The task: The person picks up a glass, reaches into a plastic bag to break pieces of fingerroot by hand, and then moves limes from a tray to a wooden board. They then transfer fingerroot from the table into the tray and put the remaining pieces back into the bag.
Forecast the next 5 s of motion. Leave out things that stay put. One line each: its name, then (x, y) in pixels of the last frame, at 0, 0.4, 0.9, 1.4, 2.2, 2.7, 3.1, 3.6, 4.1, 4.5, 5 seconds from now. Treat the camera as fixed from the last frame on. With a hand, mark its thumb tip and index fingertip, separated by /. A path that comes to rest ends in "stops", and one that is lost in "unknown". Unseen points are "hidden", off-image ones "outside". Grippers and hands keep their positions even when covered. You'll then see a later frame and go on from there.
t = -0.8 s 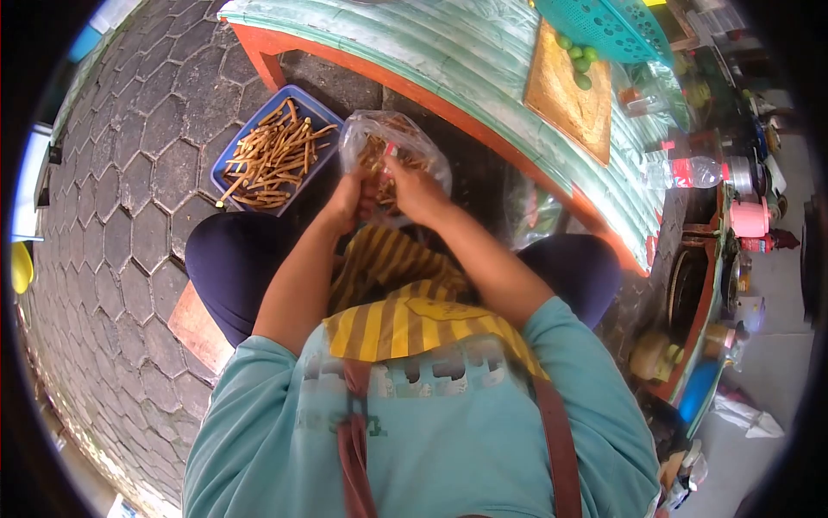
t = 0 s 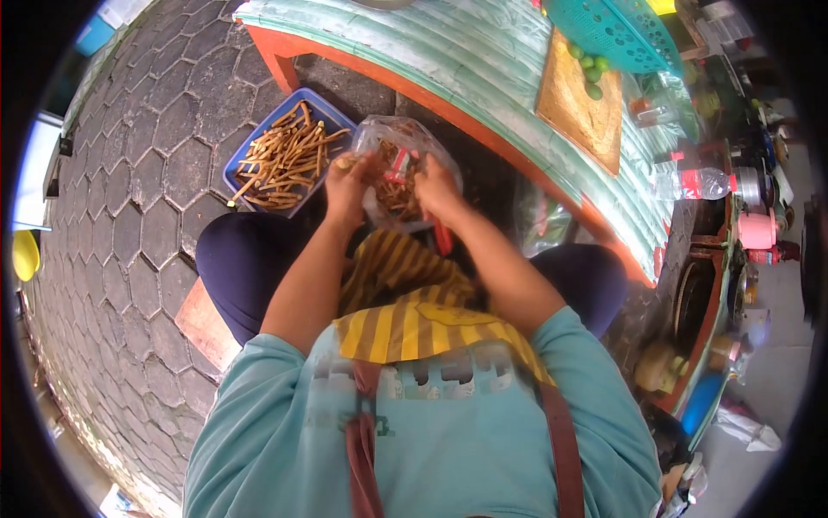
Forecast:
red-handled peeler knife: (402, 164) (401, 165) (400, 165) (399, 169) (400, 168) (395, 180) (400, 167) (397, 160) stops
fingerroot piece: (357, 163) (359, 163) (362, 164) (361, 167) (368, 168) (351, 161) (362, 159) (363, 171) (391, 177) stops
right hand: (419, 175)/(424, 155) (409, 188)/(418, 163) (412, 186)/(413, 163) (409, 185)/(412, 166) (410, 186)/(411, 160) (398, 189)/(397, 174) (406, 186)/(410, 162) (397, 192)/(384, 162) (401, 188)/(392, 151) (411, 186)/(393, 151) (410, 177)/(405, 161)

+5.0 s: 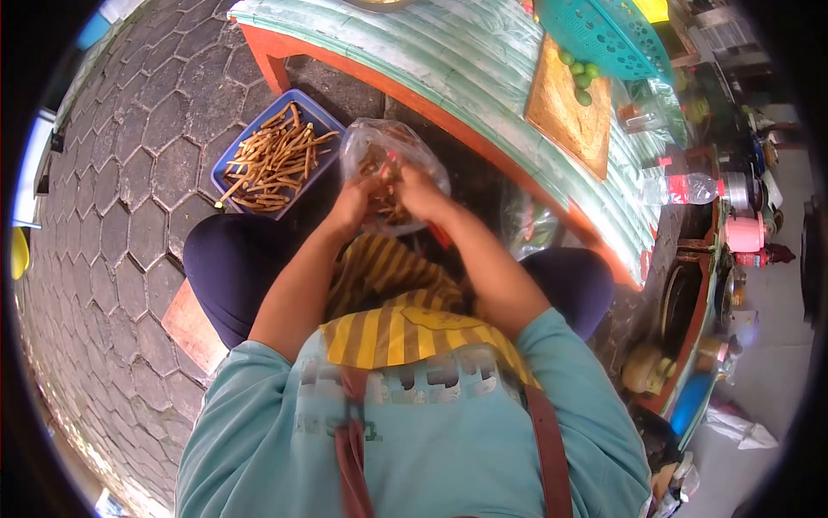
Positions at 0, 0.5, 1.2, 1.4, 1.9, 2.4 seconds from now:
red-handled peeler knife: (391, 163) (375, 178) (370, 171) (382, 162) stops
fingerroot piece: (380, 184) (374, 195) (354, 174) (371, 186) (384, 203) (391, 197)
left hand: (376, 181)/(388, 186) (383, 203)/(386, 205) (343, 148)/(350, 147) (365, 158)/(376, 153) (388, 177)/(393, 178) (391, 190)/(394, 188)
right hand: (398, 180)/(393, 165) (379, 176)/(383, 175) (395, 199)/(388, 164) (402, 193)/(392, 157) stops

